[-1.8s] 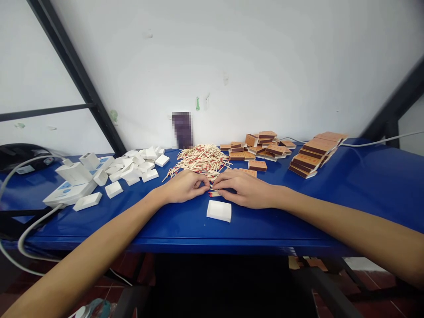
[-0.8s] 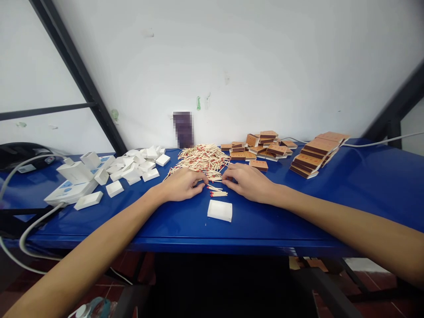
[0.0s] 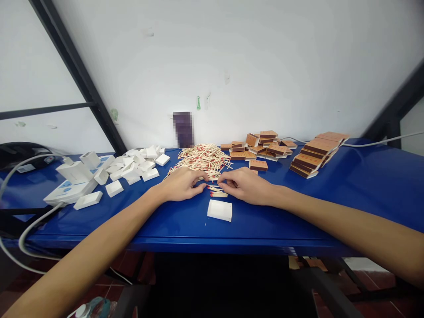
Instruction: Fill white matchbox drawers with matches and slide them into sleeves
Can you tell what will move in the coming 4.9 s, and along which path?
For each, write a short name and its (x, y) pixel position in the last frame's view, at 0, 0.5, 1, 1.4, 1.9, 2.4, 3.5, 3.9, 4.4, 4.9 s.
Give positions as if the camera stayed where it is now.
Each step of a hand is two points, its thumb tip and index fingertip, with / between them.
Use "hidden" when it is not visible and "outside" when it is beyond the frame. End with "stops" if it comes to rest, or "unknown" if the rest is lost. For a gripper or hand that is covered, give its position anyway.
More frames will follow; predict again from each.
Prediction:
left hand: (204, 186)/(208, 183) (203, 186)/(209, 187) (202, 187)/(209, 188) (202, 188)/(208, 189) (201, 186)/(203, 189) (200, 189)/(204, 190) stops
right hand: (221, 185)/(221, 190) (221, 189)/(225, 195) (219, 189)/(220, 192) (223, 183)/(223, 186) (221, 180)/(224, 185) (222, 185)/(228, 191) (225, 186)/(217, 191) (224, 187)/(216, 191) (232, 190)/(218, 190) (226, 189)/(215, 189)

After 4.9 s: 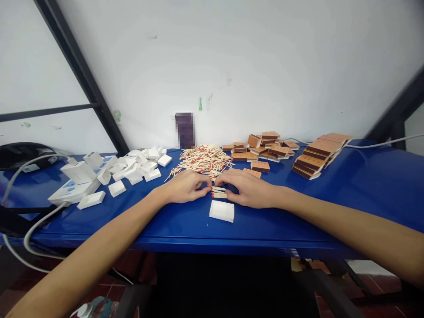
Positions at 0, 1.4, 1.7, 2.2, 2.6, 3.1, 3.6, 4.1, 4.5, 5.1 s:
white matchbox drawer: (222, 211) (222, 211) (222, 211) (222, 211) (222, 211) (222, 211) (222, 211) (222, 205) (220, 199) (219, 199)
small bunch of red-tipped matches: (219, 193) (219, 191) (219, 189) (219, 189) (220, 188) (219, 188) (223, 199) (222, 198) (220, 199) (219, 201)
left hand: (209, 190)/(208, 192) (212, 193)/(211, 192) (211, 193)/(210, 192) (211, 191)/(210, 188) (212, 191)/(209, 188) (212, 192)/(208, 190) (216, 206)/(207, 206) (217, 202)/(210, 204) (215, 207)/(211, 204) (217, 208)/(211, 204)
right hand: (228, 190)/(217, 190) (221, 192)/(217, 193) (221, 191)/(217, 191) (220, 190)/(218, 193) (220, 190)/(218, 192) (221, 190)/(218, 192) (225, 205)/(223, 206) (224, 201)/(223, 203) (224, 205)/(221, 204) (225, 203)/(216, 206)

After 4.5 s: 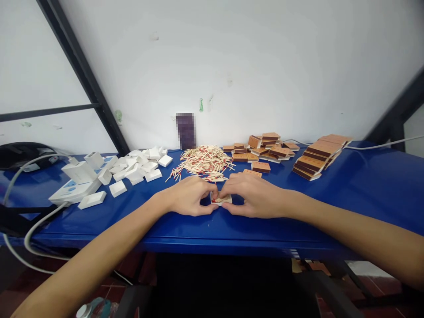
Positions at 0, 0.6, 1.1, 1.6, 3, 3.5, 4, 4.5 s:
small bunch of red-tipped matches: (221, 200) (220, 202) (220, 201) (221, 201) (222, 209) stops
left hand: (216, 208)/(212, 204) (218, 209)/(212, 205) (205, 179)/(207, 175) (215, 195)/(212, 194) (205, 187)/(209, 188) (206, 188)/(210, 188) (207, 191)/(214, 191) (206, 185)/(214, 185)
right hand: (225, 205)/(222, 204) (226, 204)/(217, 206) (223, 181)/(219, 179) (222, 180)/(219, 184) (228, 186)/(222, 188) (228, 189)/(224, 190) (238, 189)/(238, 190) (232, 183)/(226, 185)

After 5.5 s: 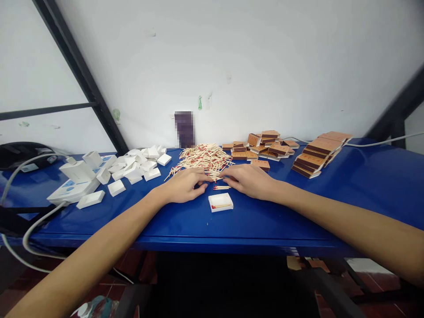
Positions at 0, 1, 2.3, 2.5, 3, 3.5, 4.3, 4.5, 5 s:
left hand: (207, 185)/(214, 183) (206, 185)/(217, 184) (211, 185)/(214, 188) (209, 185)/(214, 188) (209, 192)/(217, 193) (207, 191)/(214, 191) (210, 191)/(216, 192) (208, 185)/(213, 184) (206, 182)/(211, 183)
right hand: (226, 180)/(220, 179) (231, 180)/(237, 185) (226, 191)/(229, 194) (226, 191)/(230, 193) (226, 193)/(225, 194) (225, 193)/(225, 192) (231, 178)/(229, 179) (230, 178)/(230, 179) (234, 176)/(236, 179)

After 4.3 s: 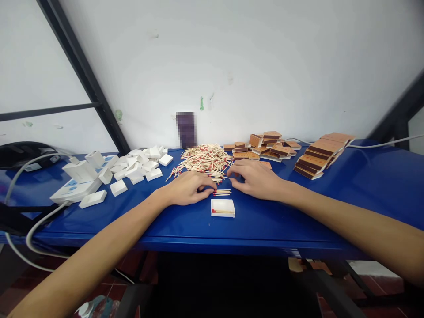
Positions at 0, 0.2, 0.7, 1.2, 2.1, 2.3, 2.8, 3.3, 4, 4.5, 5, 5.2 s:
left hand: (211, 191)/(217, 193) (209, 185)/(215, 184) (207, 183)/(212, 183) (210, 181)/(210, 182) (211, 180)/(210, 184) (209, 180)/(209, 183) (211, 182)/(211, 184) (211, 183)/(209, 186) (215, 177)/(213, 181) (209, 187)/(210, 189) (207, 192)/(216, 193) (207, 191)/(215, 193)
right hand: (232, 179)/(230, 180) (231, 179)/(232, 179) (235, 176)/(237, 180) (229, 183)/(230, 187) (228, 179)/(223, 182) (228, 180)/(221, 178) (222, 180)/(221, 183) (224, 179)/(221, 181) (220, 175)/(220, 176) (221, 183)/(220, 186) (223, 184)/(224, 187) (223, 186)/(225, 186)

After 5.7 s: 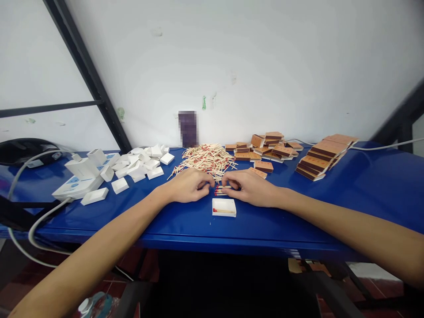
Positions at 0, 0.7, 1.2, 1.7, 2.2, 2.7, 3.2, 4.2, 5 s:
right hand: (222, 190)/(226, 190) (222, 188)/(226, 188) (222, 188)/(226, 187) (226, 186)/(223, 190) (228, 182)/(218, 184) (229, 182)/(219, 184) (227, 178)/(217, 179) (224, 179)/(223, 181) (235, 183)/(238, 186)

